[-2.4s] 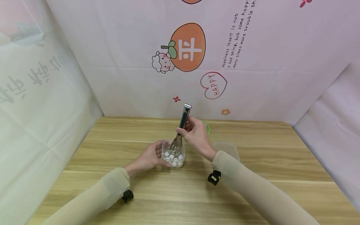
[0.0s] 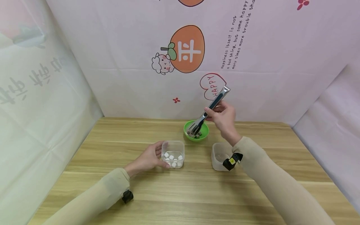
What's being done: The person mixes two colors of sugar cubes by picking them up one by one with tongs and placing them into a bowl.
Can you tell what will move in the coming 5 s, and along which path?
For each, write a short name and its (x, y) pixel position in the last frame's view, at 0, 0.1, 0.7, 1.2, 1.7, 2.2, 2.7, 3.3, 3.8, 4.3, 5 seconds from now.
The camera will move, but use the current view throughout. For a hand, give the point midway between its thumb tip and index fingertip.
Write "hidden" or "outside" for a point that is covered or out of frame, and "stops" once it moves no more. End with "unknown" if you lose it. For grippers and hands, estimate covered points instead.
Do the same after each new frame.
metal tongs with dark teal grip: (208, 112) (210, 111) (216, 112) (217, 111) (212, 111) (200, 115) (187, 124) (181, 130) (180, 132) (181, 130) (184, 128)
right hand: (211, 107) (213, 105) (219, 107) (220, 106) (213, 106) (203, 112) (189, 121) (181, 128) (181, 130) (182, 128) (185, 126)

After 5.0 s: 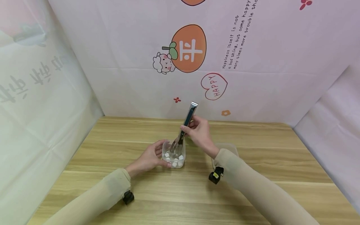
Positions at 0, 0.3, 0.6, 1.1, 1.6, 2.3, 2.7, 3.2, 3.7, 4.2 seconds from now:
metal tongs with dark teal grip: (185, 128) (188, 124) (194, 118) (208, 111) (215, 111) (217, 110) (207, 113) (191, 122) (183, 128) (178, 131)
right hand: (186, 126) (190, 121) (196, 115) (210, 105) (218, 105) (219, 104) (210, 109) (193, 119) (184, 127) (179, 129)

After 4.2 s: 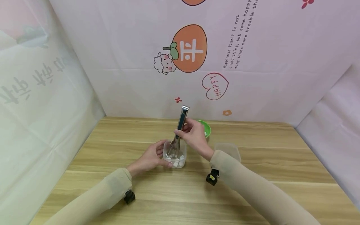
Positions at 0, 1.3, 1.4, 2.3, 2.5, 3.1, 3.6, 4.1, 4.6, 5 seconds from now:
metal tongs with dark teal grip: (179, 131) (182, 127) (183, 125) (199, 116) (204, 112) (210, 109) (211, 109) (205, 109) (192, 119) (185, 123)
right hand: (180, 129) (182, 126) (184, 125) (202, 111) (207, 107) (213, 104) (214, 104) (207, 105) (194, 117) (186, 123)

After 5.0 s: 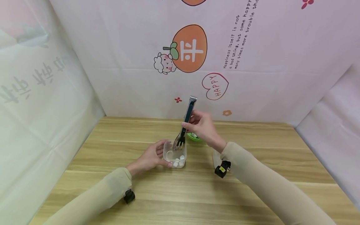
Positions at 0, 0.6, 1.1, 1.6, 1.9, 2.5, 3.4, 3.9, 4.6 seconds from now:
metal tongs with dark teal grip: (186, 123) (180, 129) (177, 131) (181, 126) (182, 126) (191, 120) (213, 110) (217, 109) (205, 112)
right hand: (187, 123) (180, 128) (177, 130) (182, 124) (183, 124) (194, 116) (216, 104) (220, 103) (207, 108)

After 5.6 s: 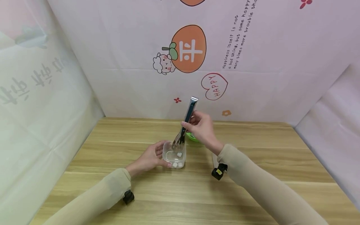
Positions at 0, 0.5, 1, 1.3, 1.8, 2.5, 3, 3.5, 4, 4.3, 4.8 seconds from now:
metal tongs with dark teal grip: (186, 124) (181, 130) (180, 133) (180, 132) (183, 128) (194, 117) (208, 110) (209, 108) (208, 109) (209, 109) (204, 113)
white sugar cube: (179, 154) (179, 154) hidden hidden hidden hidden hidden (196, 131) hidden hidden hidden
right hand: (187, 122) (181, 128) (181, 131) (181, 131) (184, 126) (195, 114) (210, 105) (211, 104) (211, 105) (211, 104) (207, 107)

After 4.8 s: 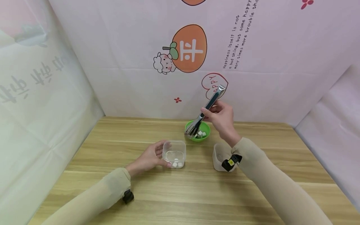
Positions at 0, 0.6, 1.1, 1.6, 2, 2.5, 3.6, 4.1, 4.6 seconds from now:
metal tongs with dark teal grip: (205, 112) (194, 119) (186, 125) (181, 131) (181, 133) (180, 131) (184, 127) (193, 119) (207, 110)
right hand: (207, 107) (197, 114) (187, 124) (183, 130) (182, 131) (181, 129) (185, 126) (194, 116) (209, 106)

